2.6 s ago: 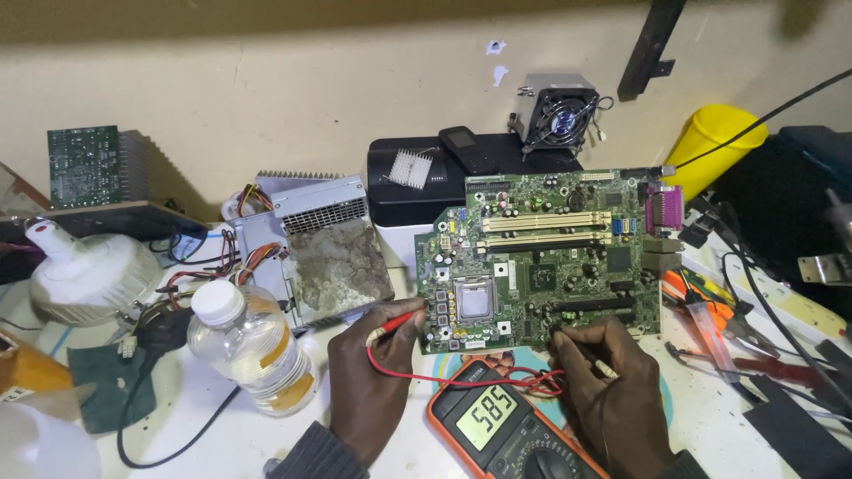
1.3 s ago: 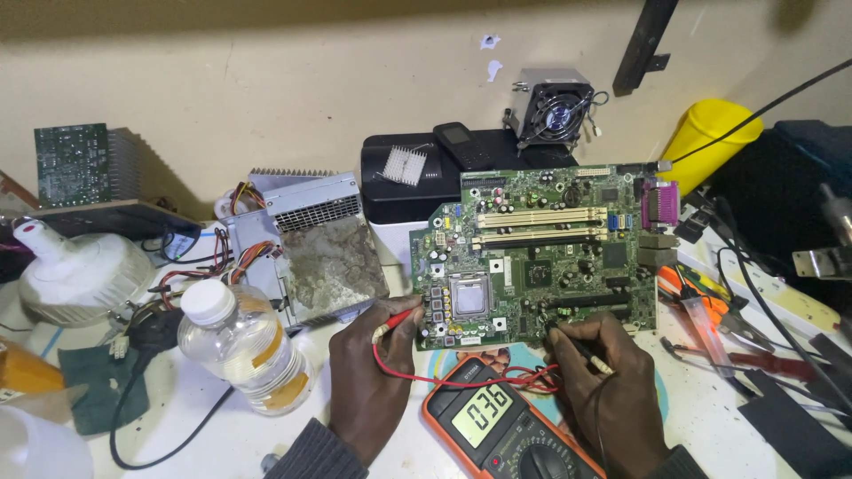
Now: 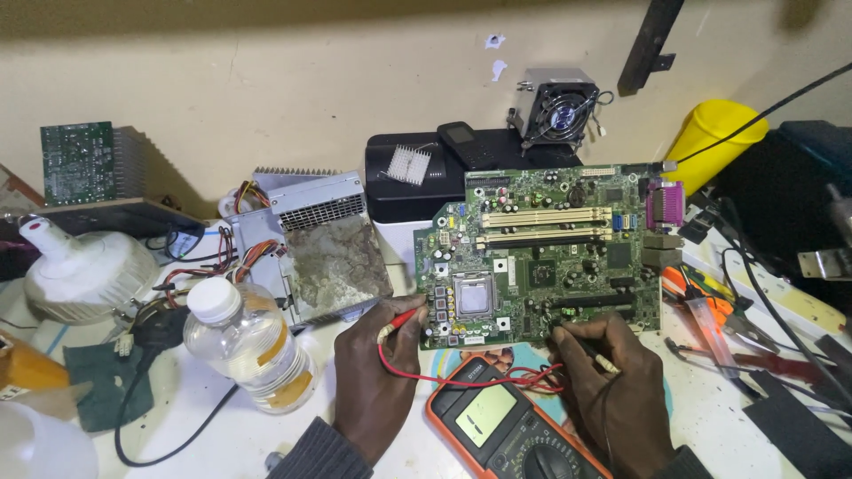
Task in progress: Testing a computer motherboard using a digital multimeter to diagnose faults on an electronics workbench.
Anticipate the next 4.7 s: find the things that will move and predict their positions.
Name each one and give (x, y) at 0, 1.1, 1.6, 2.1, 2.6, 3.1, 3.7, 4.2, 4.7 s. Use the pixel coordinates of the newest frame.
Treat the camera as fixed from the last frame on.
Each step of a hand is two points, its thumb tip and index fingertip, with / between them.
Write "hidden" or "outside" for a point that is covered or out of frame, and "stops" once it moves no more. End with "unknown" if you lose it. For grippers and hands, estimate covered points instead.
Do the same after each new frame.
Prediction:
red test probe: (401, 319) (400, 318) (394, 334) stops
left hand: (415, 317)/(425, 304) (416, 314)/(426, 303) (419, 331)/(421, 319) stops

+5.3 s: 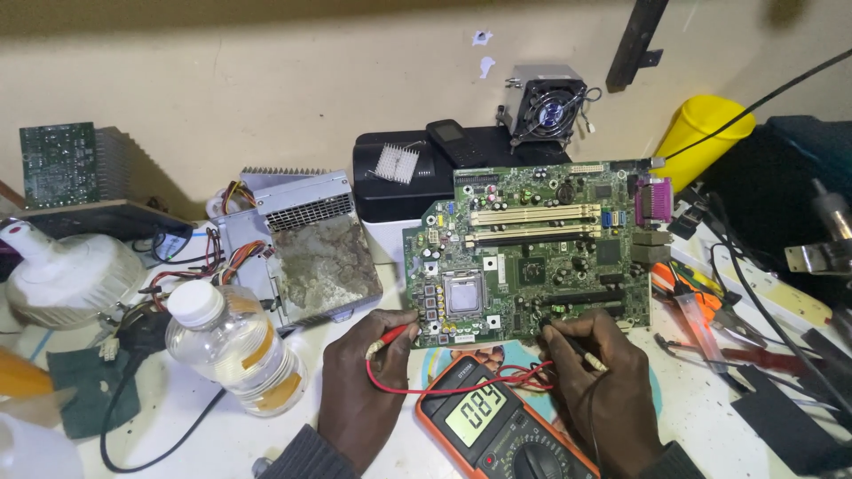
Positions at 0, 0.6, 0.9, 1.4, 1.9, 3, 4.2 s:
red test probe: (390, 335) (492, 381) (509, 394) (611, 339) (598, 346) (588, 344) (586, 343)
black test probe: (578, 349) (524, 395) (496, 378) (443, 347) (382, 311) (378, 311) (389, 306)
left hand: (409, 330)/(417, 321) (541, 446)/(509, 330) (510, 376)/(520, 339) (495, 407)/(498, 349) (383, 306)/(393, 279) (401, 304)/(404, 282) (404, 302)/(413, 278)
right hand: (550, 333)/(552, 337) (512, 389)/(498, 376) (510, 397)/(501, 353) (591, 333)/(612, 331) (568, 331)/(580, 340) (552, 327)/(566, 344) (552, 325)/(564, 342)

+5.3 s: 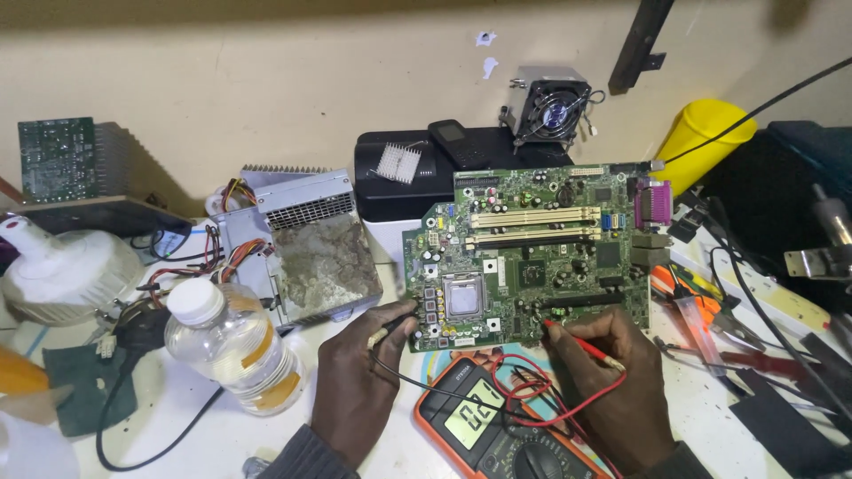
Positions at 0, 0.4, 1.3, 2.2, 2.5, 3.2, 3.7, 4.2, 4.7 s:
black test probe: (390, 327) (389, 325) (395, 326) (379, 340) (383, 379) (391, 360) (393, 359) (397, 360) (397, 368)
left hand: (410, 325)/(414, 301) (406, 323)/(412, 299) (387, 342)/(418, 311) (401, 339)/(404, 330) (406, 365)/(403, 367) (414, 352)/(398, 358) (417, 348)/(396, 354) (420, 353)/(404, 359) (420, 353)/(404, 369)

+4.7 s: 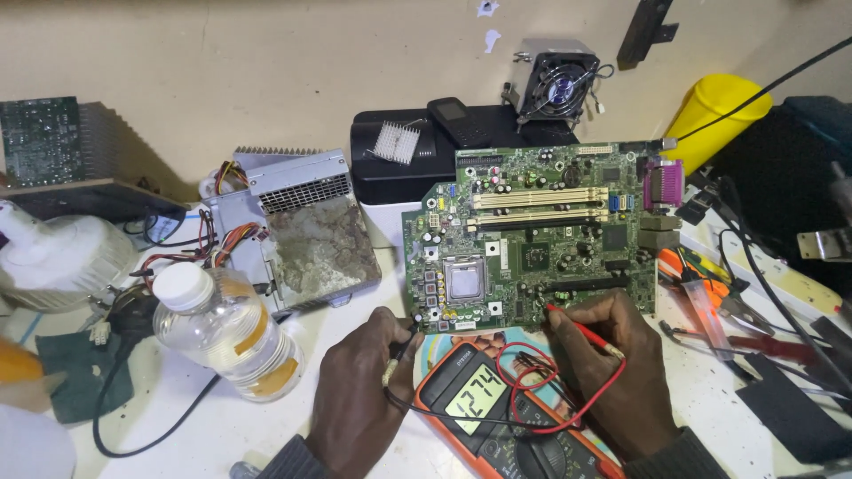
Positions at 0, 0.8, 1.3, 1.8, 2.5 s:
red test probe: (588, 333) (588, 332) (590, 335) (563, 388) (590, 336)
black test probe: (398, 354) (400, 360) (400, 353) (509, 431) (490, 423)
left hand: (421, 339)/(405, 355) (419, 337)/(405, 357) (420, 341)/(405, 355) (523, 437)/(531, 394) (518, 456)/(533, 391)
right hand: (555, 316)/(569, 329) (554, 316)/(567, 327) (556, 317)/(573, 330) (517, 380)/(487, 350) (557, 324)/(544, 313)

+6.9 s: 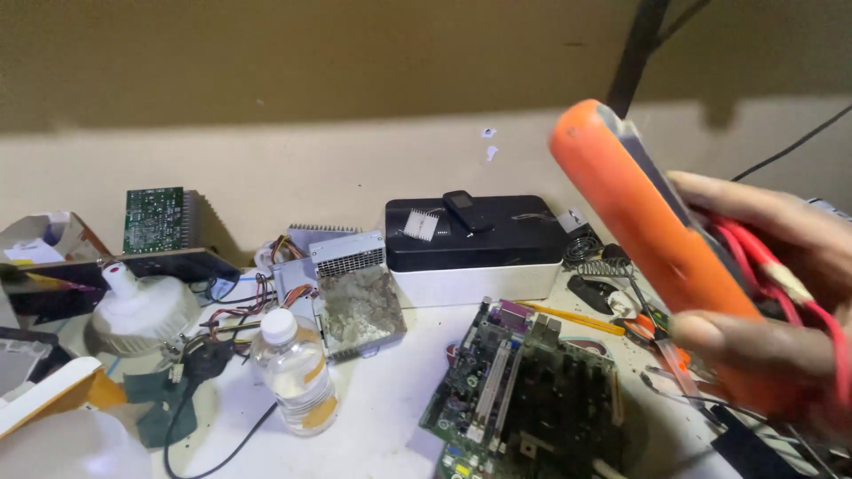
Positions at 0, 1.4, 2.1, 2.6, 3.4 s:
green computer motherboard: (530, 406) hidden (547, 420) (514, 322) (507, 320)

